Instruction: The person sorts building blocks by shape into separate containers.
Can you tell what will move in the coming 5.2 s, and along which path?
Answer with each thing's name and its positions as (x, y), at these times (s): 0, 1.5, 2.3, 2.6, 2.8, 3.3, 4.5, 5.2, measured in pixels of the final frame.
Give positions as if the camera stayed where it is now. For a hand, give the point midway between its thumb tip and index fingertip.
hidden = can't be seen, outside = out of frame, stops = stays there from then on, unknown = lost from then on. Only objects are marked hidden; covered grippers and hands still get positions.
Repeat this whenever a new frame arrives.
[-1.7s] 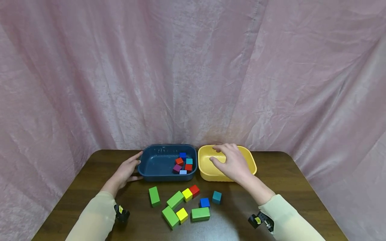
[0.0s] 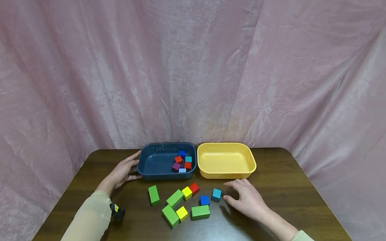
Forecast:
teal cube block: (217, 195) (217, 195) (216, 194) (217, 194) (218, 194) (220, 188) (208, 159) (199, 152)
right hand: (223, 190) (217, 195) (216, 196) (216, 196) (217, 195) (218, 189) (208, 161) (199, 152)

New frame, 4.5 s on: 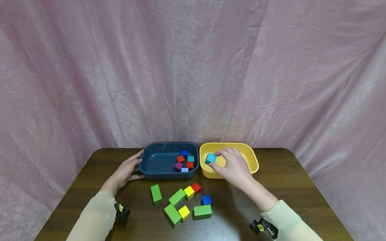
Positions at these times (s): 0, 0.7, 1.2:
teal cube block: (210, 159) (202, 151) (195, 149)
right hand: (210, 160) (201, 152) (195, 150)

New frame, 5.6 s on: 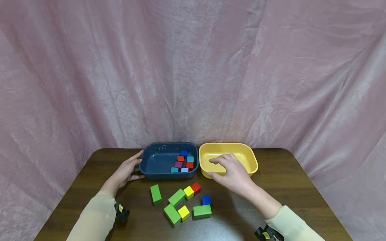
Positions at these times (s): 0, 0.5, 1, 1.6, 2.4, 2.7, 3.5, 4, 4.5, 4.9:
blue cube block: (206, 200) (206, 200) (206, 200) (206, 200) (207, 198) (211, 197) (213, 194) (212, 182) (209, 171) (205, 163)
right hand: (207, 168) (210, 174) (210, 183) (209, 196) (208, 197) (212, 196) (212, 193) (211, 183) (208, 172) (204, 164)

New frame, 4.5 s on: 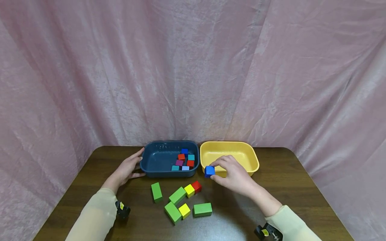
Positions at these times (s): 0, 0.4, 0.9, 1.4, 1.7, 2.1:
blue cube block: (209, 171) (206, 164) (200, 157) (196, 152) (194, 151) (189, 149)
right hand: (209, 172) (205, 164) (199, 157) (195, 152) (192, 151) (188, 150)

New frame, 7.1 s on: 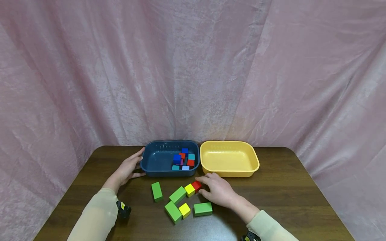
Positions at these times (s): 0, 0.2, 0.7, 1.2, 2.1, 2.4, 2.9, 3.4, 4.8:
red cube block: (197, 186) (197, 186) (199, 189) (200, 189) (199, 177) (199, 171) (195, 159) (193, 152) (189, 148)
right hand: (196, 184) (196, 185) (198, 187) (199, 188) (198, 178) (198, 171) (195, 159) (193, 152) (188, 148)

